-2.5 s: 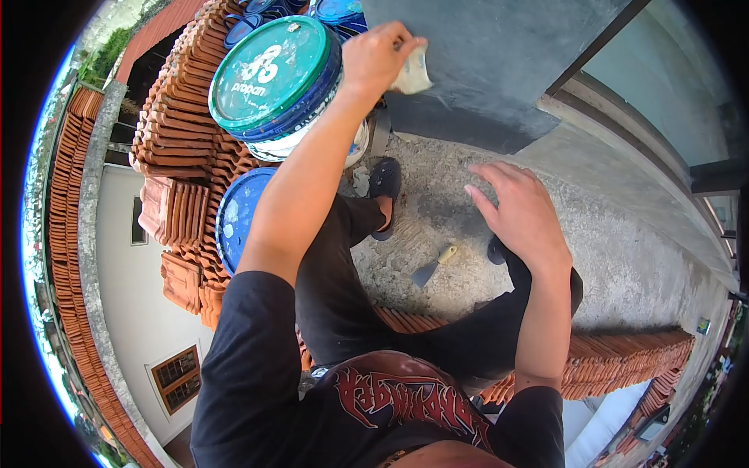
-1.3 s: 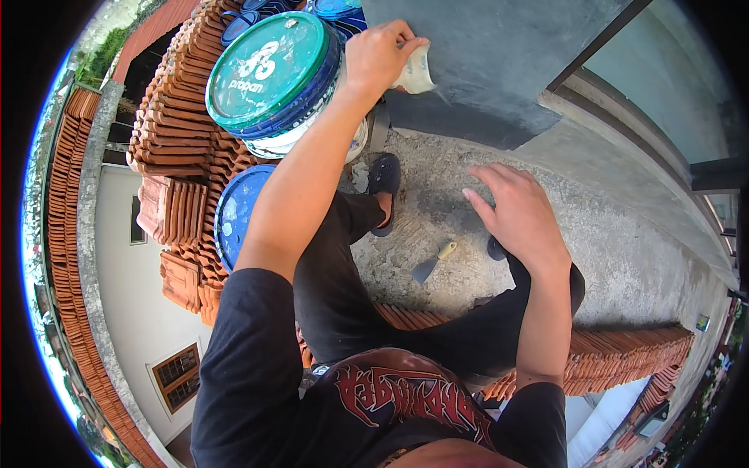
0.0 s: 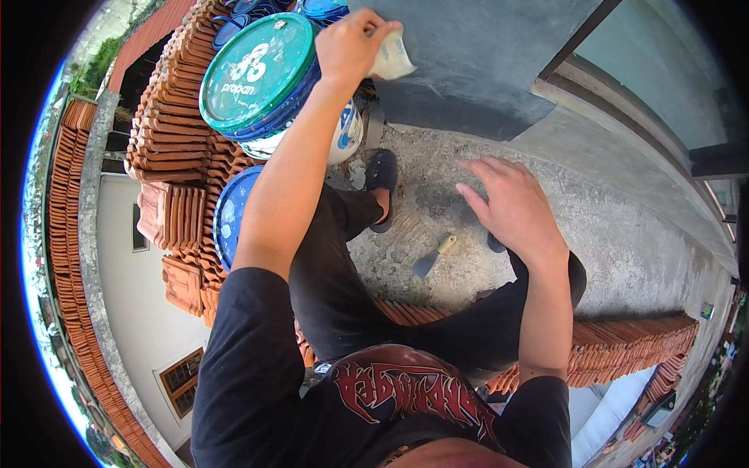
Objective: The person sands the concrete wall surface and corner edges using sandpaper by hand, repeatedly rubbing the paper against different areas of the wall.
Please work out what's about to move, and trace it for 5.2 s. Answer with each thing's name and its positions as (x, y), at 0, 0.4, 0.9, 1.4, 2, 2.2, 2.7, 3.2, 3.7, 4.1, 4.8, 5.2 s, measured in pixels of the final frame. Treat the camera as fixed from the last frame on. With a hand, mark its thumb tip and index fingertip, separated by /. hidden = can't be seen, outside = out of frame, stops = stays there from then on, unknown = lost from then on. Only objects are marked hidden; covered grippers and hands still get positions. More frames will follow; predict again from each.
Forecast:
folded sandpaper sheet: (393, 57) (399, 60) (397, 70) (420, 66) (428, 75) (433, 64) (429, 77) (432, 73) (437, 63) (435, 78) (431, 72) (429, 68)
left hand: (399, 28)/(379, 30) (402, 36)/(381, 38) (405, 39)/(385, 39) (425, 37)/(404, 38) (435, 46)/(415, 46) (437, 41)/(416, 42) (439, 44)/(416, 44) (437, 45)/(415, 45) (437, 39)/(416, 41) (441, 48)/(420, 47) (438, 42)/(415, 42) (432, 39)/(410, 40)

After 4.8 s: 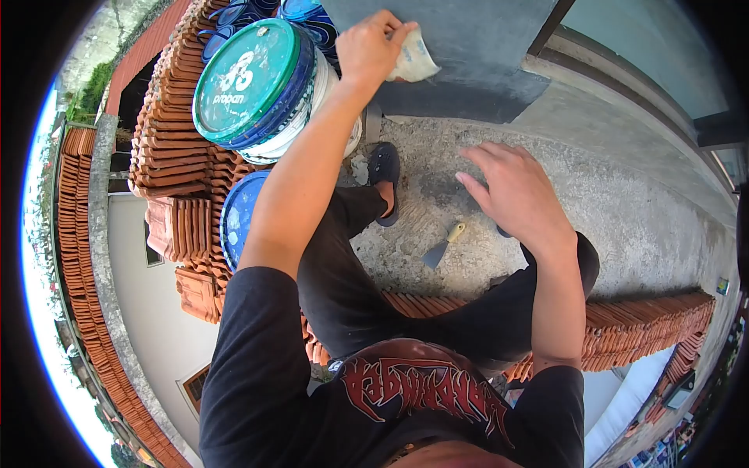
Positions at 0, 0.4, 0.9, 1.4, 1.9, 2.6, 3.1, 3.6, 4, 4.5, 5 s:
folded sandpaper sheet: (414, 60) (412, 55) (408, 45) (409, 60) (407, 55) (398, 56) (397, 62) (396, 50) (426, 59) (457, 109) (480, 131)
left hand: (417, 28)/(395, 31) (411, 26)/(389, 30) (403, 11)/(380, 17) (410, 23)/(388, 26) (408, 26)/(387, 30) (399, 26)/(378, 30) (399, 29)/(378, 33) (399, 26)/(378, 29) (425, 36)/(405, 37) (456, 76)/(443, 75) (466, 101)/(465, 103)

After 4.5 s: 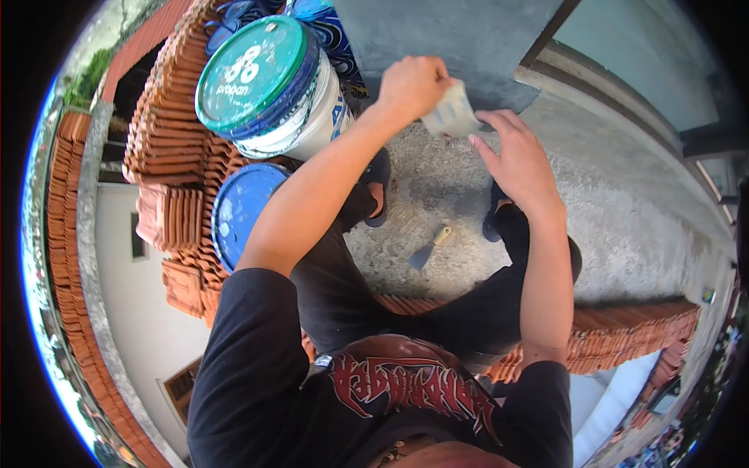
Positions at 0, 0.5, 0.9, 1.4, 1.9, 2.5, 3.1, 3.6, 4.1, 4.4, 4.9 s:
folded sandpaper sheet: (452, 112) (472, 132) (478, 114) (462, 85) (451, 66) (455, 68) (458, 65) (444, 61) (431, 58) (468, 72) (476, 72)
left hand: (453, 82)/(440, 80) (461, 104)/(460, 106) (445, 89)/(445, 79) (464, 101)/(450, 81) (493, 132)/(493, 121) (482, 141)/(485, 129) (488, 153)/(493, 145) (487, 159)/(494, 151) (486, 162)/(493, 157) (469, 175)/(471, 171) (457, 191)/(463, 177)
right hand: (476, 139)/(483, 117) (453, 149)/(471, 90) (460, 130)/(473, 81) (466, 110)/(468, 79) (450, 82)/(455, 74) (468, 90)/(466, 83) (468, 85)/(463, 75) (457, 82)/(449, 68) (448, 77)/(438, 64) (476, 89)/(470, 77) (482, 89)/(470, 68)

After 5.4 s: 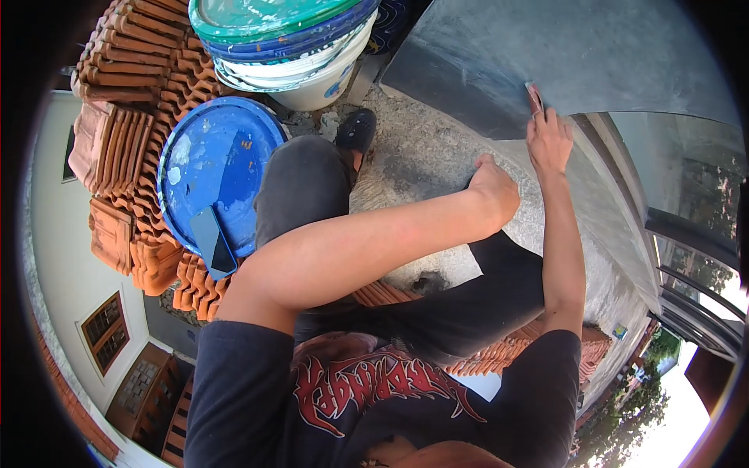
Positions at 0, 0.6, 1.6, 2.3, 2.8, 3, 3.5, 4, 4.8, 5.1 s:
folded sandpaper sheet: (534, 98) (527, 96) hidden (512, 121) (512, 117) (518, 123) (516, 123) (533, 105) (497, 82) (498, 84)
left hand: (478, 220)/(488, 200) (479, 223)/(473, 216) (340, 379)/(341, 359) (357, 382)/(356, 373) (400, 387)/(404, 375) (409, 386)/(412, 379) (455, 324)/(461, 323) (463, 240)/(463, 233) (457, 253)/(462, 238) (461, 258)/(467, 241)
right hand: (532, 119)/(534, 110) (529, 114)/(535, 101) (527, 145)/(526, 130) (515, 146)/(517, 133) (513, 140)/(516, 128) (518, 145)/(522, 135) (515, 149)/(519, 137) (536, 131)/(536, 103) (510, 109)/(500, 68) (511, 110)/(499, 68)

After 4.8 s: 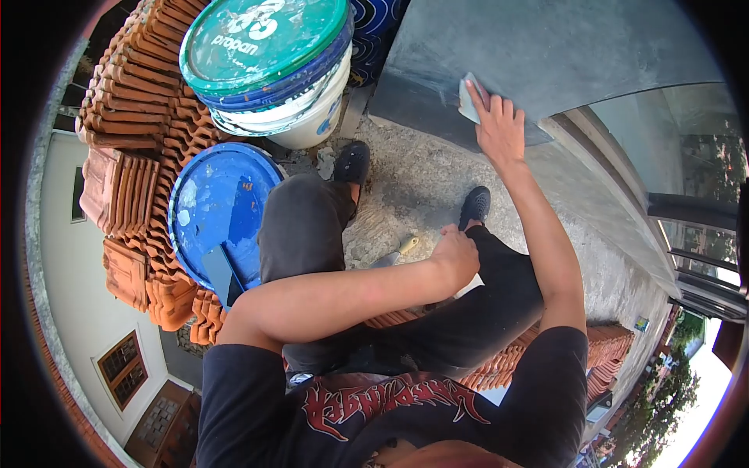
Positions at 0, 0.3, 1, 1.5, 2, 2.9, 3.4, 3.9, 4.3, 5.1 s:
folded sandpaper sheet: (472, 98) (474, 100) (465, 94) (461, 92) (470, 98) (477, 102) (478, 103) (469, 98) (455, 89) (472, 100)
right hand: (489, 122)/(471, 84) (490, 123)/(471, 85) (484, 116)/(464, 79) (479, 113)/(458, 75) (485, 119)/(467, 80) (492, 120)/(474, 83) (492, 122)/(474, 85) (485, 123)/(465, 85) (472, 112)/(454, 75) (485, 118)/(466, 85)

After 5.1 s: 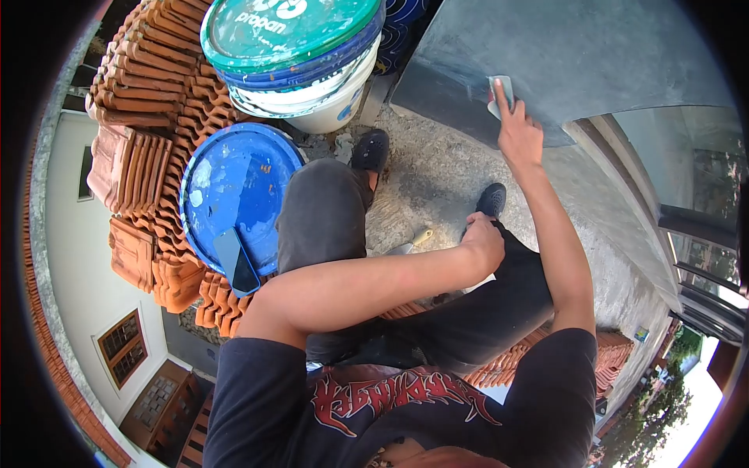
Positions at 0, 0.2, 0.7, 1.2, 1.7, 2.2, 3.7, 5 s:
folded sandpaper sheet: (500, 97) (493, 88) (487, 84) (486, 78) (480, 74) (478, 71) (449, 44) (465, 55)
right hand: (512, 116)/(496, 81) (503, 106)/(488, 73) (502, 101)/(485, 70) (497, 100)/(482, 64) (490, 100)/(475, 60) (489, 96)/(474, 57) (465, 73)/(444, 32) (475, 82)/(458, 43)

